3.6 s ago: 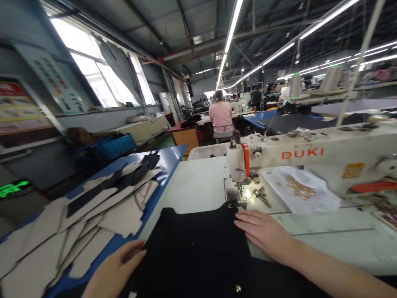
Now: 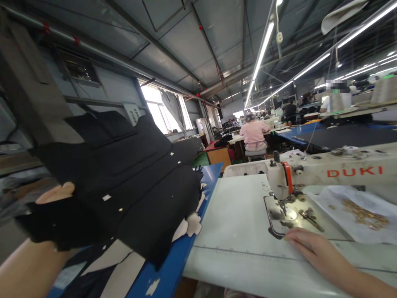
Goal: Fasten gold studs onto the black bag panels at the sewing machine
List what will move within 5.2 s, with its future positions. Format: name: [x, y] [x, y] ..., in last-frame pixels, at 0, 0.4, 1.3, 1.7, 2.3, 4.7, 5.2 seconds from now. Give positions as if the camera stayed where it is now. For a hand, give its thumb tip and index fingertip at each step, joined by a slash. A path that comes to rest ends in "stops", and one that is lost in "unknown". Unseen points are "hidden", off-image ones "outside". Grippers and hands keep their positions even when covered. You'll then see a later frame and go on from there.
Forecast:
black bag panel: hidden hidden [224, 261] [244, 267] [244, 264] hidden hidden

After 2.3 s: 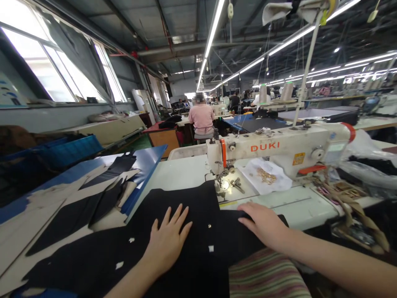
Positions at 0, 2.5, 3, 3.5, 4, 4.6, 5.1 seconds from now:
black bag panel: [174, 252] hidden hidden hidden [194, 224] stops
small black fabric loop strip: hidden [357, 155] [374, 153] [315, 160] [210, 191] [215, 195] [212, 193]
right hand: [241, 217]/[238, 213] [358, 155]/[362, 154] [373, 146]/[376, 147] [314, 161]/[315, 160] [212, 185]/[214, 190] [217, 193]/[215, 194] [253, 172]/[252, 175]

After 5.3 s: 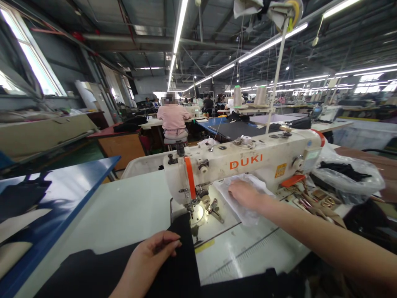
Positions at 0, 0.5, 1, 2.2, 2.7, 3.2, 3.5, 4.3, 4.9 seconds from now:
small black fabric loop strip: [179, 240] [180, 237] [177, 240] [176, 243] [174, 244] [171, 250] [176, 249] [178, 241] [180, 244]
gold metal D-ring: hidden [230, 189] [201, 226] [179, 242] [177, 244] [175, 248] [180, 246] [180, 239] [182, 241]
left hand: [179, 243]/[179, 240] [181, 243]/[178, 237] [180, 244]/[178, 242] [179, 242]/[174, 247] [173, 237]/[174, 240] [177, 247]/[175, 247] [175, 255]/[171, 252] [180, 244]/[180, 242] [180, 246]/[179, 244]
right hand: [236, 192]/[232, 198] [233, 193]/[229, 195] [202, 230]/[202, 226] [183, 242]/[174, 245] [174, 244]/[180, 240] [172, 245]/[180, 243] [173, 256]/[176, 249] [181, 240]/[183, 246] [184, 245]/[182, 242]

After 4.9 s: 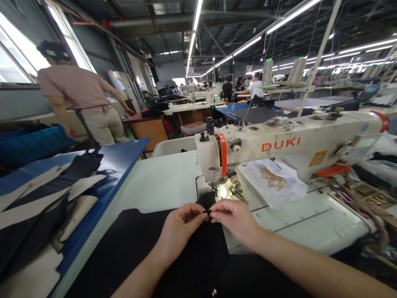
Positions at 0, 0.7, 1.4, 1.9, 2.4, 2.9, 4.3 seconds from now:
black bag panel: [181, 273] [181, 273] [185, 286] [186, 289] [188, 289] [189, 289] [191, 281]
small black fabric loop strip: [208, 214] [209, 216] [212, 205] [213, 208] stops
gold metal D-ring: [209, 212] [209, 213] [209, 204] hidden hidden hidden hidden
left hand: [208, 215]/[206, 214] [209, 216]/[209, 217] [210, 222]/[209, 198] [210, 210]/[214, 211] [209, 210]/[214, 211] [211, 209]/[214, 210] [212, 209]/[216, 214]
right hand: [211, 215]/[209, 213] [212, 217]/[210, 221] [215, 207]/[217, 209] [212, 207]/[214, 211] [214, 208]/[217, 210] [214, 208]/[217, 211] [232, 238]/[223, 235]

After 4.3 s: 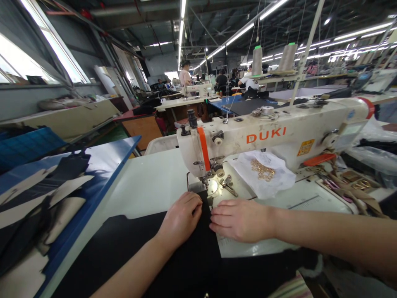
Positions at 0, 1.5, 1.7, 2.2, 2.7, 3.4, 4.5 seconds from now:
black bag panel: [177, 275] [182, 262] stops
right hand: [219, 231]/[211, 228] [211, 233]/[206, 227] [211, 232]/[205, 227] [211, 233]/[205, 227] [211, 233]/[205, 227] [211, 224]/[209, 214] [211, 221]/[210, 220]

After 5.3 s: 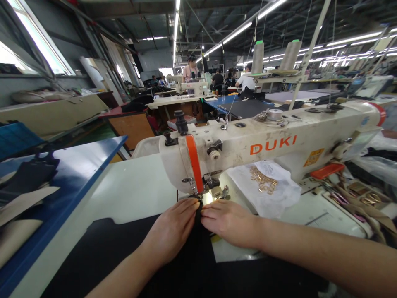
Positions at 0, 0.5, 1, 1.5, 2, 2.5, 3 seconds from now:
black bag panel: [174, 277] [173, 277] [168, 282] [168, 284] [169, 274] stops

